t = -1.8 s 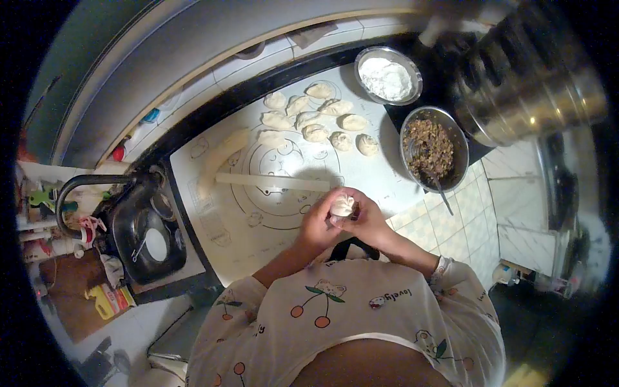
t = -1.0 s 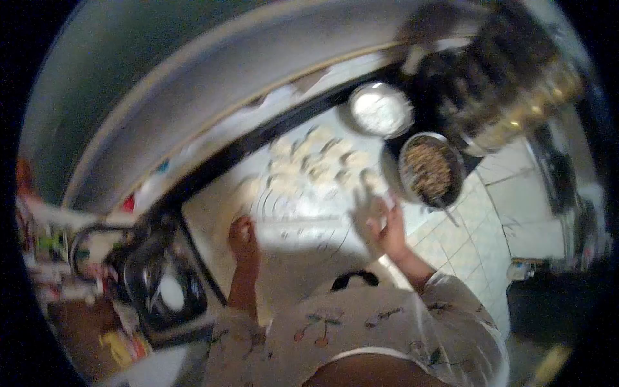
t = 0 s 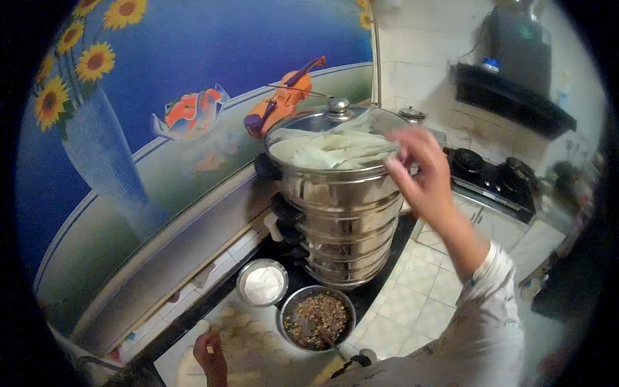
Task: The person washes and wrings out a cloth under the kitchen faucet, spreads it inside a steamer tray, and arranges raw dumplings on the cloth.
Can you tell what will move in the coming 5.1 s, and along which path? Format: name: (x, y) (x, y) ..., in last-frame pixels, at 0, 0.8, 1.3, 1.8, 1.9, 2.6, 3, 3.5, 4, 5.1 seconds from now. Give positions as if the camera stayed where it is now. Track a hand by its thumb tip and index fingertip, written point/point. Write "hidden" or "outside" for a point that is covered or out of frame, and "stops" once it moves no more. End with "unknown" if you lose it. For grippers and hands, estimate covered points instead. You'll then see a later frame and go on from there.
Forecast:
glass steamer lid: (339, 131) (371, 82) (413, 161) (399, 190) (398, 189) (414, 170) (414, 170) (414, 170) (414, 170) hidden
bundle of cream steamer cloths: (331, 149) (331, 149) (331, 149) (331, 149) (349, 160) (342, 75) (432, 79) (426, 107) (421, 127) outside
left hand: (214, 338)/(213, 338) (246, 325)/(244, 320) (273, 286)/(259, 281) (368, 154)/(350, 117) (351, 170)/(346, 129) (360, 61)/(347, 40) (428, 81)/(418, 66) (422, 127)/(421, 111) (431, 200)/(415, 178) unknown
right hand: (383, 169)/(387, 143) (369, 39)/(374, 41) (407, 150)/(410, 146) (393, 185)/(396, 181) (393, 185)/(395, 179) (413, 136)/(411, 117) (433, 77)/(416, 74) (408, 137)/(405, 136) (438, 144)/(436, 142) outside

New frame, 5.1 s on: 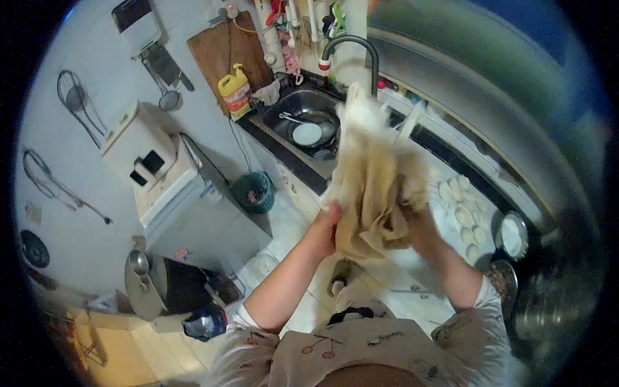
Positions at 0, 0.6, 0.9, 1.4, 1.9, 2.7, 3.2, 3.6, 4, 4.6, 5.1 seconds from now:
bundle of cream steamer cloths: (375, 184) (288, 116) (280, 93) (298, 92) (309, 105) (321, 114) (323, 110) (313, 106) (315, 113) (319, 102) (312, 106)
dark faucet handle: hidden (361, 101) (357, 102) (367, 113) stops
left hand: (335, 204)/(357, 195) (280, 125)/(279, 124) (276, 98)/(274, 95) (288, 96)/(287, 89) (298, 104)/(304, 94) (324, 108)/(327, 111) (317, 99)/(320, 102) (317, 106)/(325, 109) (319, 102)/(323, 99) (314, 104)/(320, 109) (318, 99)/(323, 103)
right hand: (391, 203)/(391, 191) (308, 132)/(315, 119) (351, 110)/(370, 107) (363, 118)/(376, 116) (318, 107)/(334, 103) (309, 110)/(324, 103) (324, 111)/(333, 113) (308, 94)/(316, 87) (325, 102)/(331, 108) (311, 89)/(318, 88) (322, 99)/(328, 101)

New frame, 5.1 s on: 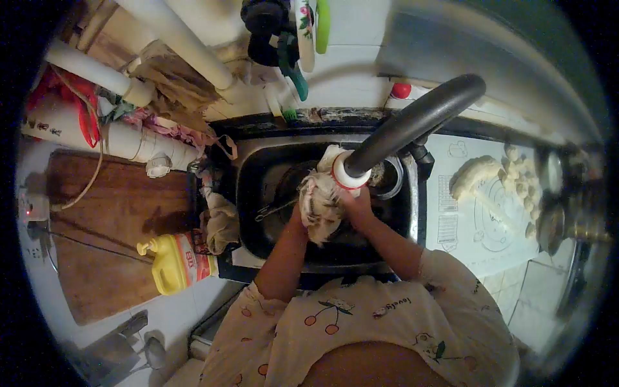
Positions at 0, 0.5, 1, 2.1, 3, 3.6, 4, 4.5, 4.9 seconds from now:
bundle of cream steamer cloths: (322, 201) (326, 195) (328, 205) (364, 214) (315, 254) (326, 240) (325, 246) (351, 204) (316, 204)
small white bowl: hidden hidden hidden (323, 210) (299, 199) (301, 202) (304, 200) (295, 220) (308, 220)
left hand: (313, 178)/(319, 172) (318, 178)/(317, 169) (311, 184)/(316, 183) (308, 214)/(301, 203) (286, 199)/(280, 191) (292, 203)/(292, 195) (303, 206)/(291, 194) (294, 221)/(280, 207) (311, 211)/(311, 205)
right hand: (338, 188)/(340, 175) (337, 191)/(337, 176) (330, 185)/(334, 169) (371, 207)/(371, 191) (321, 261)/(307, 220) (318, 238)/(318, 216) (321, 237)/(320, 216) (358, 210)/(364, 185) (326, 226)/(324, 201)

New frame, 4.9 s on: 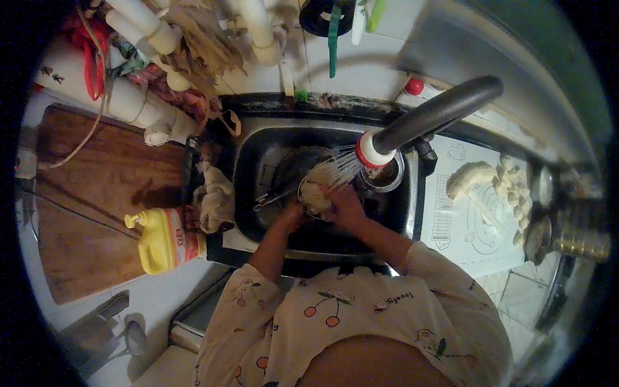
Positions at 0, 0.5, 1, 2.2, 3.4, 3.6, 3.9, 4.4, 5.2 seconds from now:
bundle of cream steamer cloths: (318, 189) (320, 188) (334, 186) (324, 181) stops
small white bowl: (314, 201) (326, 207) stops
left hand: (309, 197)/(309, 191) (307, 196)/(305, 193) (318, 175)/(327, 168) (304, 155)/(310, 156) (314, 163)/(316, 164) (307, 178)/(311, 174) (310, 198)/(307, 185) (305, 191)/(311, 203) (310, 224)/(303, 208)
right hand: (326, 212)/(327, 186) (331, 202)/(337, 186) (352, 162)/(348, 154) (318, 178)/(312, 180) (311, 196)/(314, 185) (310, 214)/(307, 199) (306, 221)/(302, 212) (295, 246)/(300, 239) (374, 202)/(395, 184)

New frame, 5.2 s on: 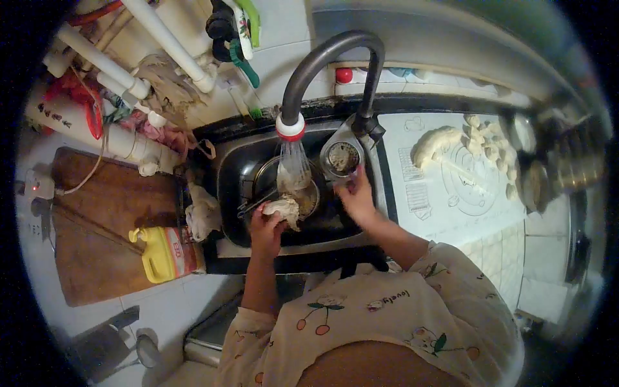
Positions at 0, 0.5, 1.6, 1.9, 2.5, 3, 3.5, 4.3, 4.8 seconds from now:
single stained steamer cloth: (282, 211) (296, 215) (272, 206) (275, 217) (496, 259) (561, 283) (576, 258) (605, 226) hidden
left hand: (277, 213)/(271, 202) (287, 216)/(279, 210) (229, 204)/(228, 199) (278, 198)/(270, 184) (483, 261)/(489, 240) (559, 239)/(557, 229) (580, 237)/(578, 249) (598, 225)/(597, 221) unknown
right hand: (333, 184)/(350, 164) (360, 163)/(375, 144) (362, 179)/(357, 181) (314, 234)/(317, 213) (516, 277)/(520, 272) (576, 298)/(577, 293) (582, 248)/(582, 245) unknown

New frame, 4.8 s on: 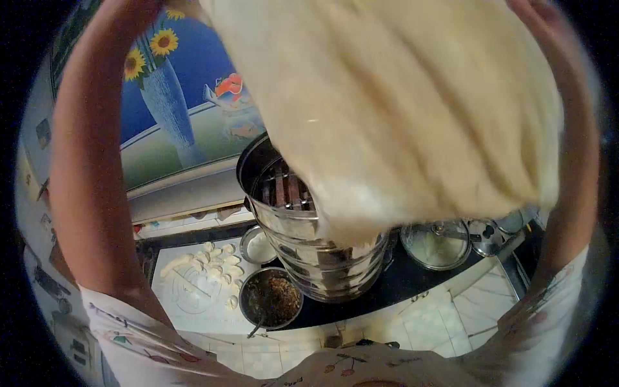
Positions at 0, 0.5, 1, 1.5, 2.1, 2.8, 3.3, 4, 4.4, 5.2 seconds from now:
single stained steamer cloth: (397, 111) (338, 96) (308, 91) (330, 65) (301, 57) (311, 106) (314, 123) (320, 169) (308, 161) (300, 182)
steel steamer tray with slatted rack: (282, 192) (282, 192) (282, 192) (282, 192) (282, 192) (282, 192) (282, 192) (282, 192) (282, 192) (273, 184)

